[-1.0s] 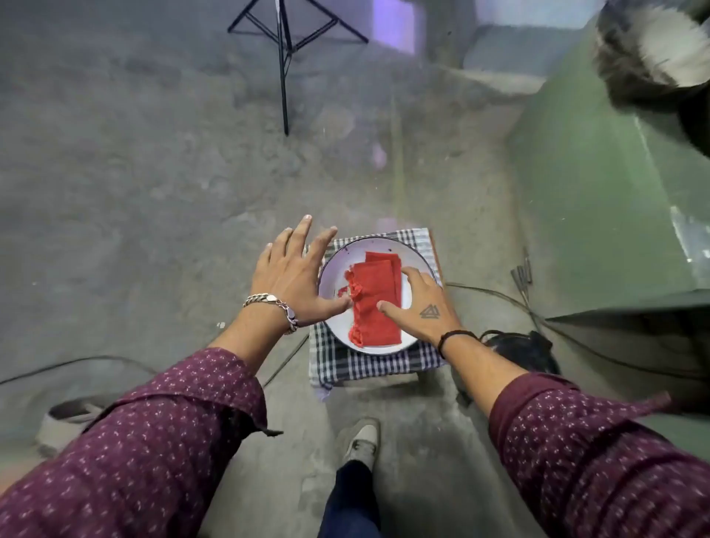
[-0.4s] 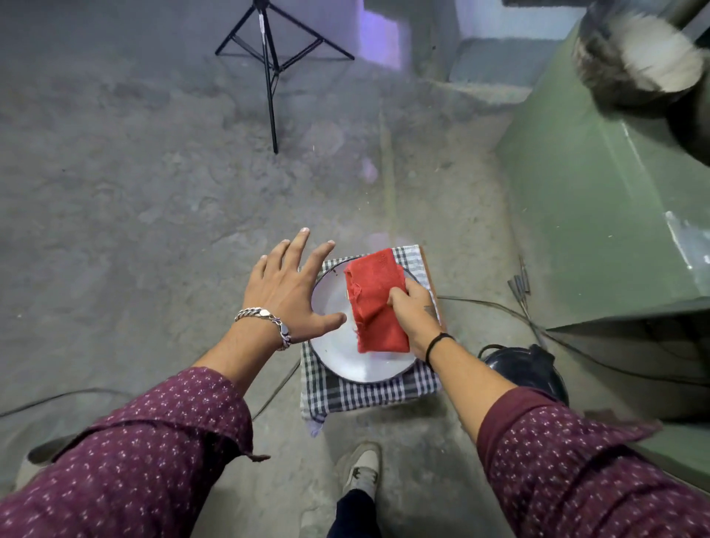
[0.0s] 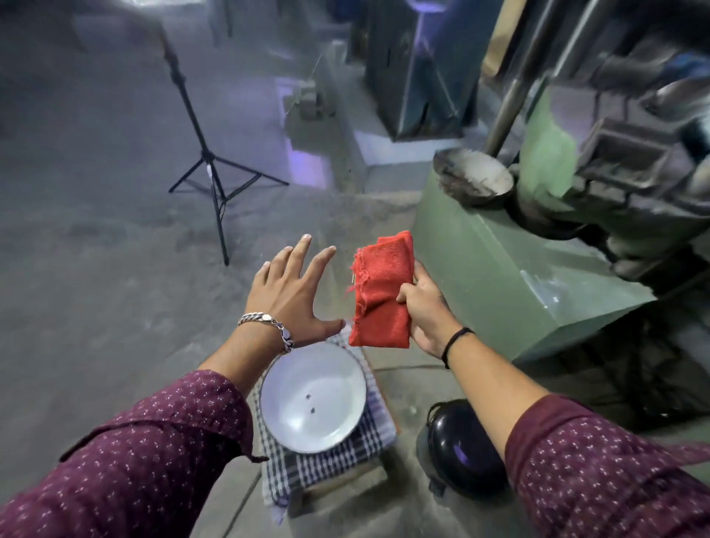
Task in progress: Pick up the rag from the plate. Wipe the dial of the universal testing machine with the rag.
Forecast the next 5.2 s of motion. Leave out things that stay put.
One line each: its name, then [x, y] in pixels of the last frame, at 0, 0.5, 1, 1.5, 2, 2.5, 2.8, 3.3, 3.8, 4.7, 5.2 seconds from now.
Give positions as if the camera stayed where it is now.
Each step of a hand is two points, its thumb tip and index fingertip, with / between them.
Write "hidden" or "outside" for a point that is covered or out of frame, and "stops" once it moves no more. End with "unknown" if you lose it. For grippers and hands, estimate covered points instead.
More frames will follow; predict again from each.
red rag: [382, 292] outside hidden hidden hidden hidden hidden hidden hidden hidden hidden
left hand: [352, 323]/[333, 242] outside unknown
right hand: [402, 304]/[391, 260] outside unknown

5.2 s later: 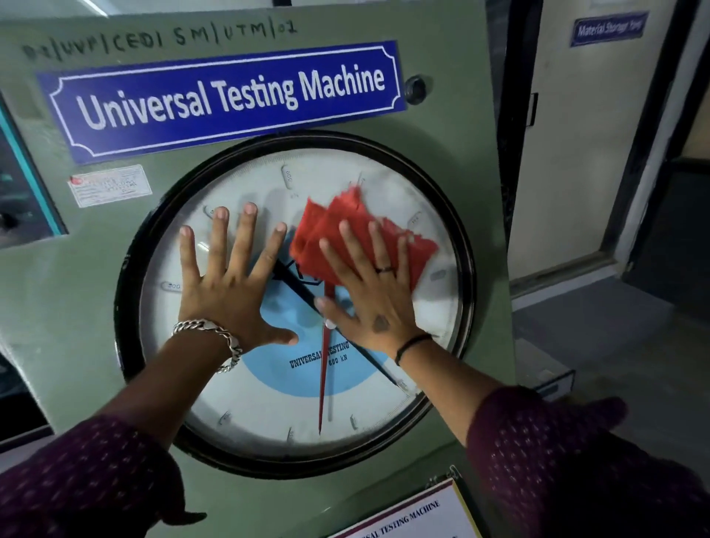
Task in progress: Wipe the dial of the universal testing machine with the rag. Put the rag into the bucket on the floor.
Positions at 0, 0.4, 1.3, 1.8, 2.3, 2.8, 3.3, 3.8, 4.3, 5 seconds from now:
red rag: [357, 238] [338, 196] [347, 188] [306, 235] [7, 537] hidden hidden hidden outside outside
left hand: [293, 345]/[274, 228] [296, 344]/[272, 225] [298, 345]/[221, 232] [275, 433]/[182, 280] unknown
right hand: [321, 291]/[334, 235] [305, 248]/[315, 191] [322, 249]/[306, 194] [349, 257]/[314, 245] [141, 528]/[63, 511] unknown

